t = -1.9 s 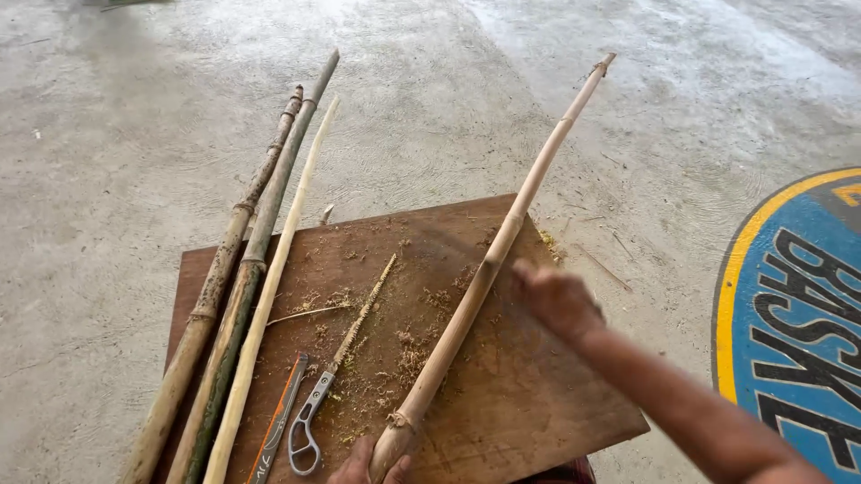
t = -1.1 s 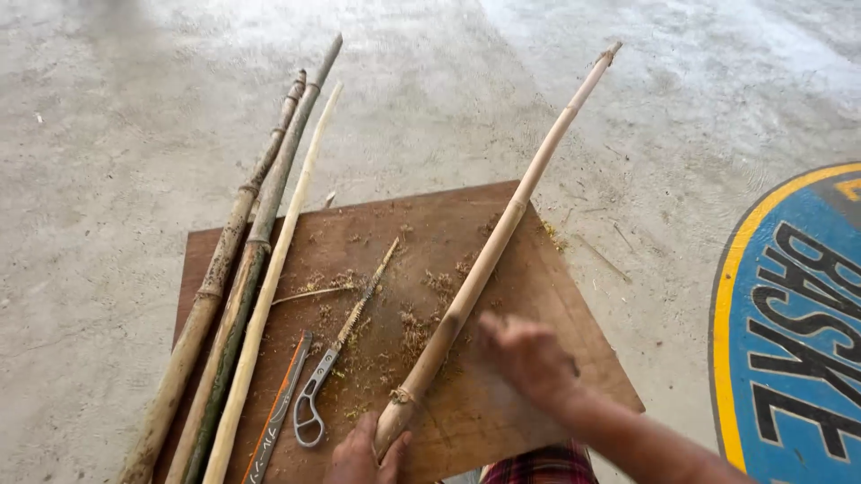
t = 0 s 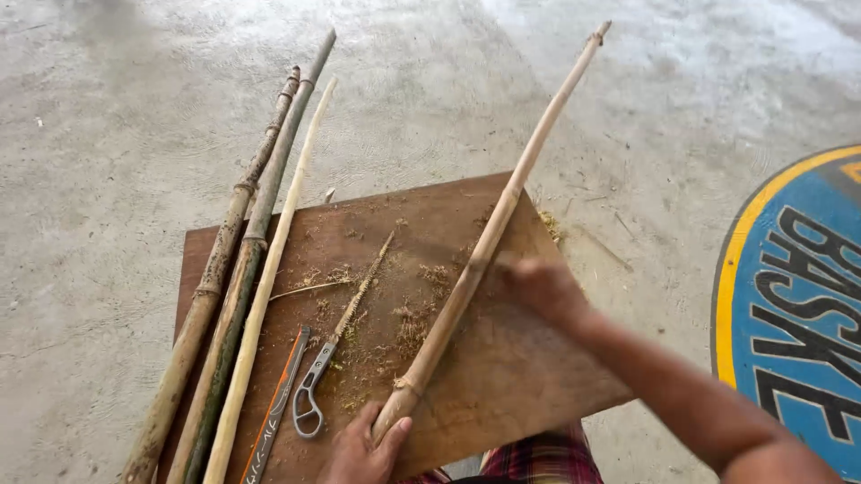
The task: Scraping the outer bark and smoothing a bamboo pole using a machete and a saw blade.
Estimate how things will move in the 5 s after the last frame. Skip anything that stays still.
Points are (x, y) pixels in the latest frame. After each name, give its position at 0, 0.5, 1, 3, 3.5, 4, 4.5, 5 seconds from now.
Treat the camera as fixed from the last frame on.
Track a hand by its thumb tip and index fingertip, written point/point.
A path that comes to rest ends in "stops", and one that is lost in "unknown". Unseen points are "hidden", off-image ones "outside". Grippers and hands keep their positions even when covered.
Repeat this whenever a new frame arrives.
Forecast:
scraped bamboo pole: (494, 229) (493, 246) (490, 243) hidden hidden (494, 254) (500, 248) (505, 239)
machete: (474, 262) (424, 338) (517, 195) (447, 341) (484, 268) (524, 192) (465, 277) (492, 246)
left hand: (403, 428)/(387, 413) (400, 429)/(383, 412) (392, 420)/(397, 430) unknown
right hand: (511, 274)/(515, 264) (463, 341)/(482, 340) (544, 219)/(553, 224) (496, 309)/(510, 319) (516, 278)/(526, 286) (543, 227)/(550, 230) (496, 280)/(510, 289) (515, 271)/(526, 278)

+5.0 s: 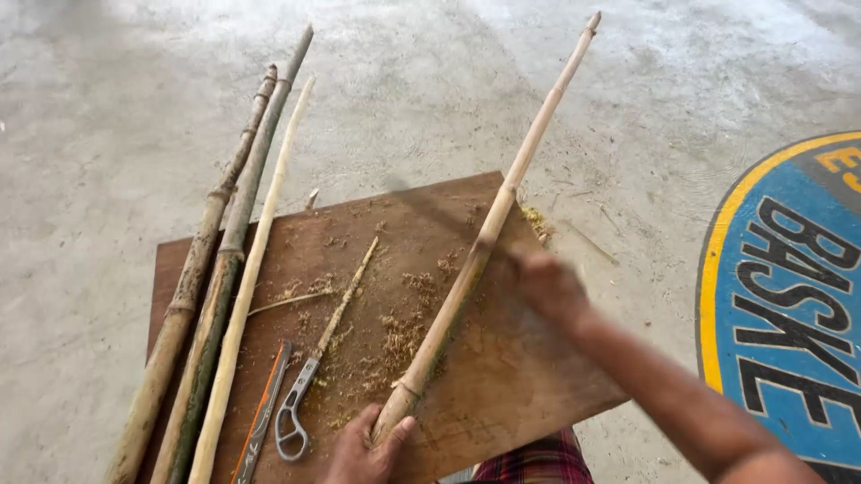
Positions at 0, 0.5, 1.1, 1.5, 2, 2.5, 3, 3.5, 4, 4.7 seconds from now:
machete: (478, 239) (520, 177) (483, 229) (467, 262) (479, 266) (487, 287) (488, 285) (493, 270) (508, 170) (468, 286)
left hand: (408, 423)/(400, 415) (407, 423)/(393, 411) (414, 429)/(392, 411) (417, 424)/(394, 409) (354, 396)/(332, 375) (330, 360)/(298, 346) (319, 346)/(290, 327) (357, 391)/(351, 396) (425, 466)/(428, 451) (411, 460)/(403, 441)
right hand: (502, 266)/(514, 271) (542, 214)/(552, 224) (518, 249)/(523, 249) (496, 272)/(514, 278) (504, 323)/(517, 312) (505, 327)/(504, 325) (506, 326)/(506, 327) (522, 308)/(519, 316) (540, 194)/(550, 198) (499, 277)/(516, 282)

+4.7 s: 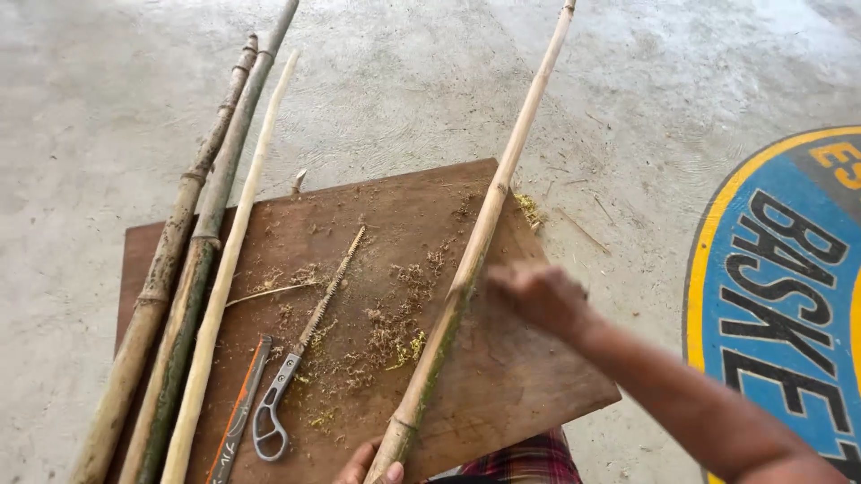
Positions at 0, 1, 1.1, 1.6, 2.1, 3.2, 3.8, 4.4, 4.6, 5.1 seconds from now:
machete: (457, 285) (482, 171) (480, 197) (492, 181) (464, 276) (398, 344) (395, 357) (462, 291) (470, 285) (414, 362)
left hand: (399, 461)/(391, 440) (399, 455)/(396, 440) (400, 456)/(398, 441) (403, 458)/(399, 438) (409, 464)/(399, 438) (402, 454)/(379, 419) (385, 445)/(374, 418) (389, 448)/(388, 429) stops
right hand: (490, 275)/(508, 280) (514, 202)/(524, 214) (512, 220)/(527, 231) (520, 213)/(539, 226) (505, 278)/(519, 287) (463, 345)/(482, 350) (478, 339)/(493, 351) (509, 305)/(526, 311) (510, 304)/(535, 301) (480, 345)/(479, 344)

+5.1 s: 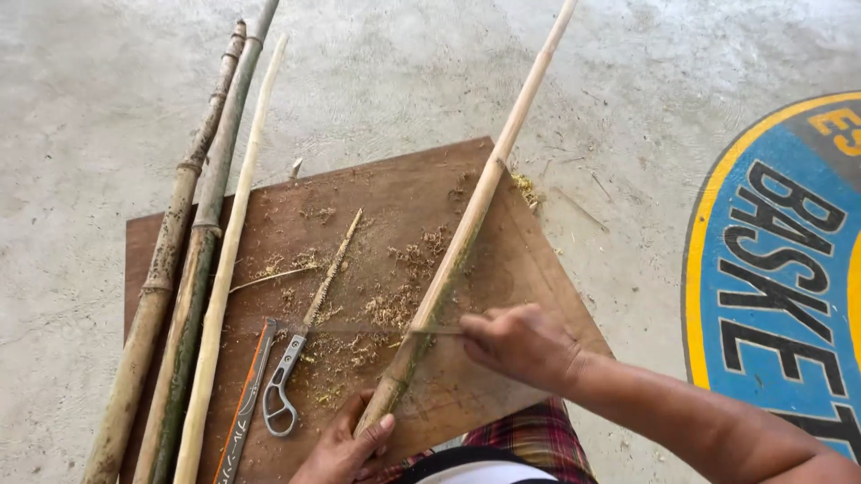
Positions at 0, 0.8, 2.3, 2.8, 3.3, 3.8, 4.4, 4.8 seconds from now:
scraped bamboo pole: (475, 215) (476, 200) (475, 205) (474, 216) (478, 201) (471, 201) (473, 196) (470, 204)
machete: (410, 331) (444, 242) (425, 304) (436, 292) (474, 180) (487, 151) (480, 135) (377, 295)
left hand: (387, 414)/(387, 392) (393, 411)/(392, 390) (393, 407)/(394, 391) (392, 416)/(393, 395) (395, 409)/(393, 389) (374, 393)/(384, 392) (378, 390)/(386, 392) (381, 395)/(384, 399)
right hand: (474, 313)/(474, 313) (479, 235)/(500, 239) (470, 285)/(482, 290) (488, 286)/(493, 285) (494, 207)/(514, 215) (519, 187)/(529, 199) (509, 171)/(517, 172) (433, 285)/(451, 289)

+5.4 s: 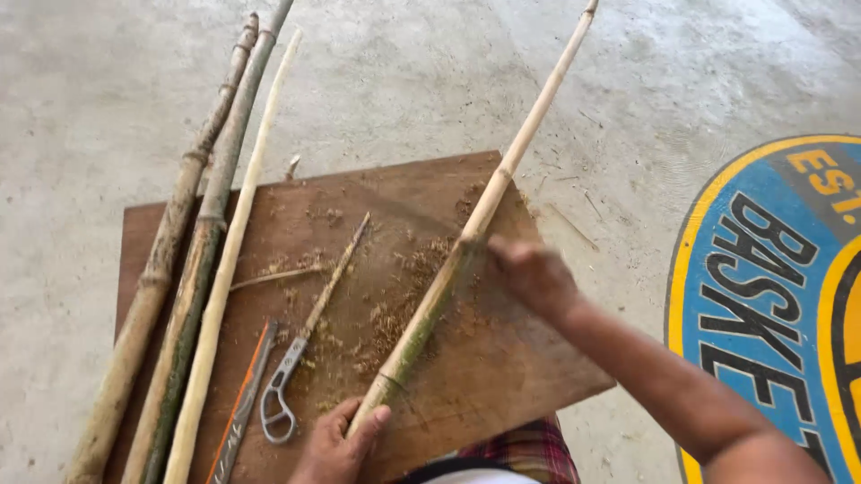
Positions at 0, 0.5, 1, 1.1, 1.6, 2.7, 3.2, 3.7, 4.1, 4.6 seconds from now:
scraped bamboo pole: (480, 219) (478, 231) (479, 235) (481, 230) (480, 227) (472, 230) (471, 224) (477, 233) (485, 227) (462, 239)
machete: (455, 233) (477, 175) (464, 204) (481, 186) (456, 240) (474, 196) (496, 158) (461, 232) (448, 266) (472, 273)
left hand: (382, 420)/(382, 419) (383, 422)/(381, 411) (391, 429)/(385, 414) (390, 428)/(385, 413) (380, 418)/(376, 426) (359, 404)/(372, 418) (355, 399)/(366, 414) (363, 411)/(367, 428) (376, 419)/(379, 429) (344, 386)/(362, 397)
right hand: (489, 258)/(503, 267) (508, 203)/(511, 195) (499, 239)/(505, 239) (511, 223)/(519, 233) (499, 260)/(507, 272) (506, 229)/(514, 235) (520, 200)/(529, 204) (493, 249)/(500, 243) (484, 289)/(500, 298) (516, 346)/(524, 332)

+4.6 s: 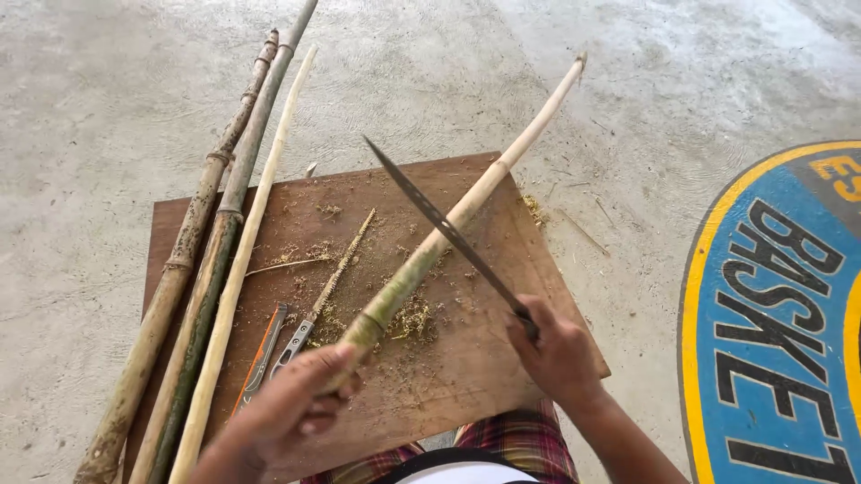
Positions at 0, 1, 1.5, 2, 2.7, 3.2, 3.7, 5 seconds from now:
scraped bamboo pole: (457, 219) (445, 201) (463, 218) (479, 213) (483, 203) (482, 196) (479, 202) (480, 210)
machete: (468, 253) (582, 239) (601, 218) (490, 172) (491, 158) (471, 168) (479, 156) (432, 276)
left hand: (345, 351)/(363, 365) (315, 286)/(309, 318) (350, 377)/(354, 388) (382, 398)/(387, 395) (378, 393)/(357, 357) (374, 388)/(356, 351) (374, 386)/(355, 351) (380, 391)/(354, 380)
right hand: (509, 321)/(518, 309) (595, 250)/(599, 269) (595, 250)/(608, 246) (528, 212)/(537, 196) (519, 185)/(526, 192) (498, 198)/(514, 211) (509, 188)/(520, 203) (478, 277)/(483, 273)

